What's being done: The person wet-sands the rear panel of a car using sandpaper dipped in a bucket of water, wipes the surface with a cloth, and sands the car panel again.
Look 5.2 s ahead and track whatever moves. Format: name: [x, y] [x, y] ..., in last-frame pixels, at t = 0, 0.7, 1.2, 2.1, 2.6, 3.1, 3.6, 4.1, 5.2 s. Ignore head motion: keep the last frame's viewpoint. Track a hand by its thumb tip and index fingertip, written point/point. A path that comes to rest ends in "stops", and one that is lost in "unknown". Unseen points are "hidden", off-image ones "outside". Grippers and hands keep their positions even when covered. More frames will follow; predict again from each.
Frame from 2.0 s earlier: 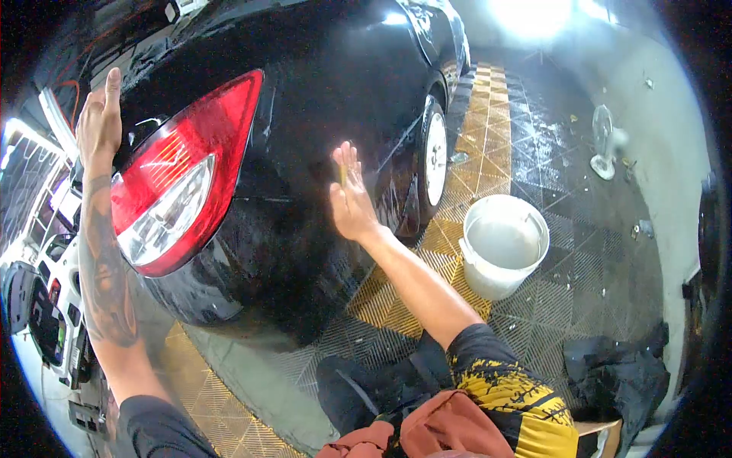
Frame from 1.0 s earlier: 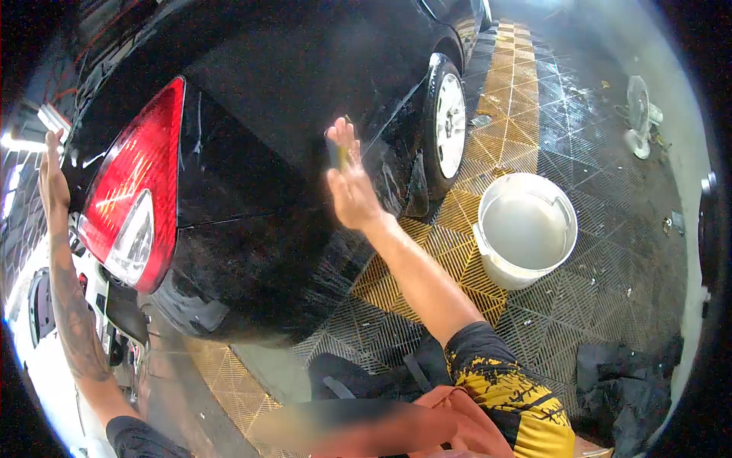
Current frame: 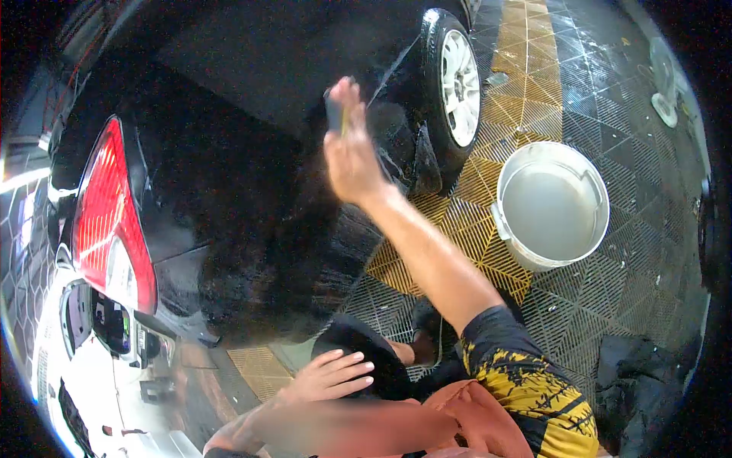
dark sandpaper wrapped on a yellow sanding block: [337, 114] [367, 60] [329, 122] [340, 108] [374, 49] [315, 108] [301, 69] [336, 58] [351, 91]
left hand: [353, 411]/[366, 381] [338, 407]/[346, 385] [329, 397]/[340, 379] [335, 392]/[348, 377] [335, 398]/[345, 382] [335, 394]/[343, 379] [327, 386]/[339, 373] [327, 383]/[338, 371] [328, 391]/[340, 378]
right hand: [329, 130]/[343, 83] [344, 95]/[362, 57] [328, 127]/[336, 81] [337, 115]/[353, 74] [355, 77]/[369, 43] [309, 122]/[326, 74] [299, 90]/[304, 46] [330, 88]/[334, 50] [340, 110]/[361, 73]

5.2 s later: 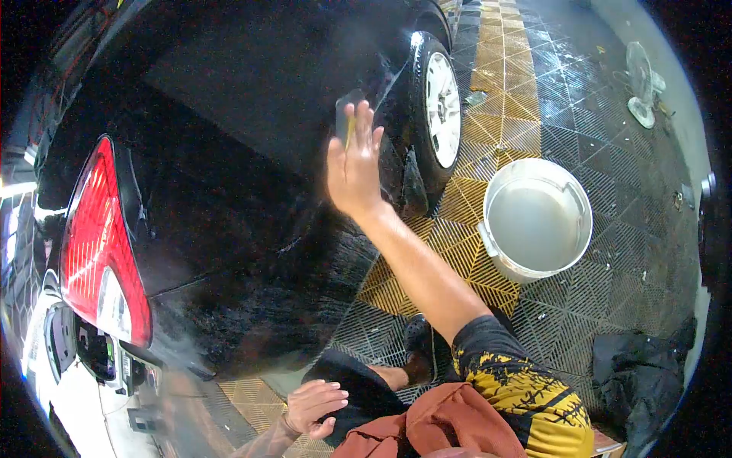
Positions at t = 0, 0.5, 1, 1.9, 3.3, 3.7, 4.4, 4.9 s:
dark sandpaper wrapped on a yellow sanding block: [347, 119] [374, 77] [370, 94] [387, 67] [395, 57] [402, 40] [401, 41] [370, 74]
right hand: [336, 138]/[356, 101] [359, 101]/[375, 71] [359, 109]/[383, 90] [373, 91]/[375, 81] [384, 72]/[384, 71] [386, 59]/[396, 64] [387, 66]/[380, 64] [362, 91]/[374, 73]

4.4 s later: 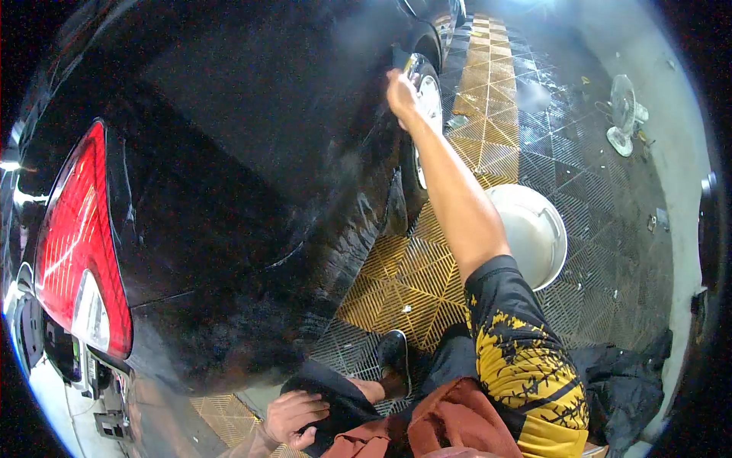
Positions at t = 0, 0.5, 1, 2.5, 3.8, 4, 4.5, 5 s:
dark sandpaper wrapped on a yellow sanding block: [403, 63] [370, 92] [384, 78] [375, 105] [349, 64] [332, 131] [378, 42] [348, 96]
right hand: [385, 86]/[378, 83] [361, 108]/[373, 91] [366, 103]/[369, 85] [352, 138]/[361, 120] [333, 95]/[340, 62] [323, 127]/[329, 82] [368, 67]/[364, 64] [342, 104]/[340, 81]

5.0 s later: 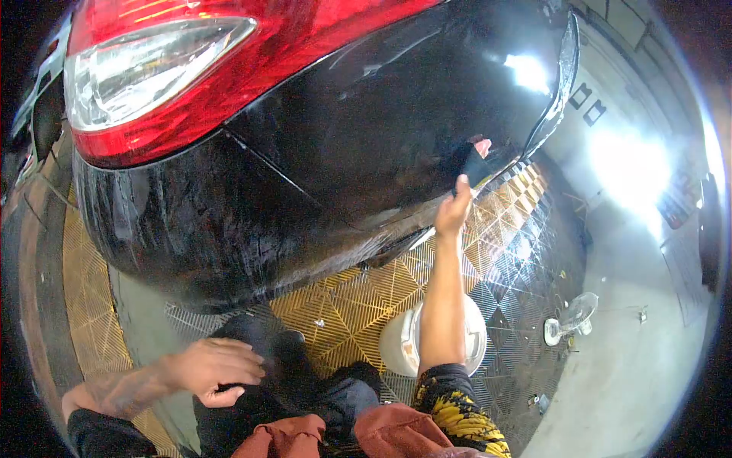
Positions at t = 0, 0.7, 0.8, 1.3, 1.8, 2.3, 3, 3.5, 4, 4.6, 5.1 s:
dark sandpaper wrapped on a yellow sanding block: [475, 167] [473, 169] [502, 150] [496, 152] [497, 145] [507, 134] [495, 138] [477, 288] [440, 358] [440, 358] [426, 364]
left hand: [241, 387]/[260, 378] [202, 344]/[221, 341] [210, 376]/[221, 344] [237, 393]/[261, 386] [243, 399]/[258, 384] [248, 398]/[266, 386] [244, 392]/[268, 383] [245, 392]/[270, 383] [317, 376]/[338, 362] unknown
right hand: [470, 169]/[478, 153] [477, 162]/[486, 145] [490, 153]/[491, 141] [487, 151]/[491, 139] [484, 151]/[505, 138] [483, 137]/[507, 126] [486, 144]/[488, 133] [480, 295]/[476, 291] [438, 362]/[437, 366] [439, 361]/[440, 364] [427, 371]/[429, 371]

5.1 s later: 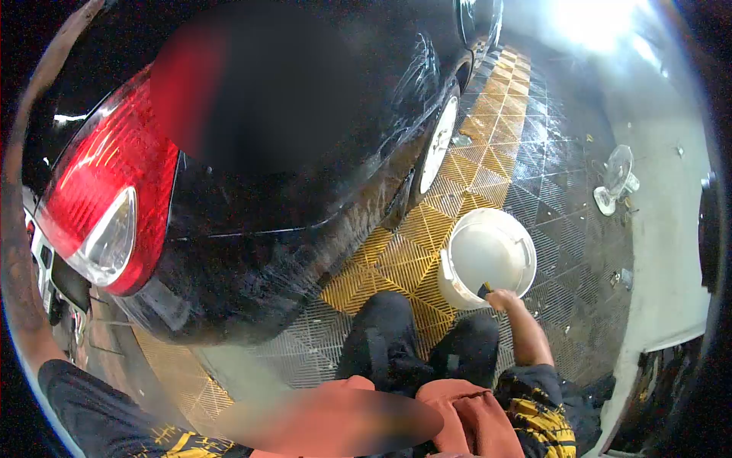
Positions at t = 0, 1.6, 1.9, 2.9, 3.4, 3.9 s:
dark sandpaper wrapped on a yellow sanding block: [486, 292] [480, 202] [499, 199] hidden hidden hidden
dark grey cloth: hidden outside [510, 170] [482, 270] outside hidden
right hand: [489, 299]/[492, 298] [496, 199]/[490, 193] [522, 183]/[508, 167] [485, 241]/[479, 246] unknown

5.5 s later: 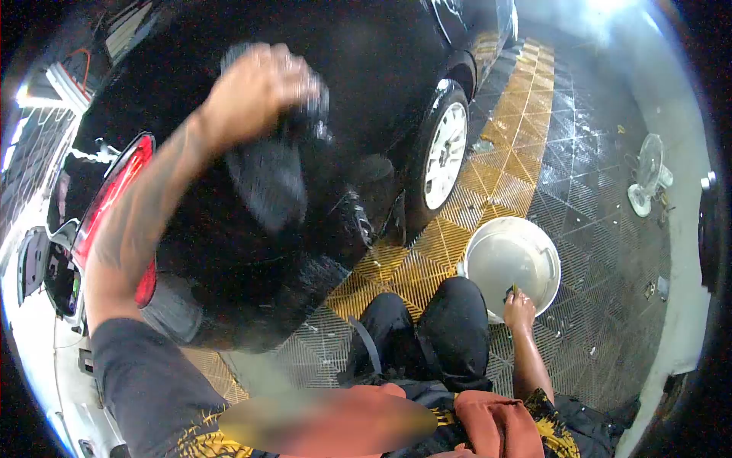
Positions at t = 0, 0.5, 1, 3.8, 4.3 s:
dark sandpaper wrapped on a yellow sanding block: [511, 294] [490, 296] [492, 232] hidden hidden
dark grey cloth: [272, 149] outside hidden outside outside
left hand: [274, 102]/[312, 85] [158, 15]/outside [142, 27]/[146, 10] unknown
right hand: [512, 293]/[517, 292] [487, 299]/[490, 293] [495, 229]/[492, 226] unknown

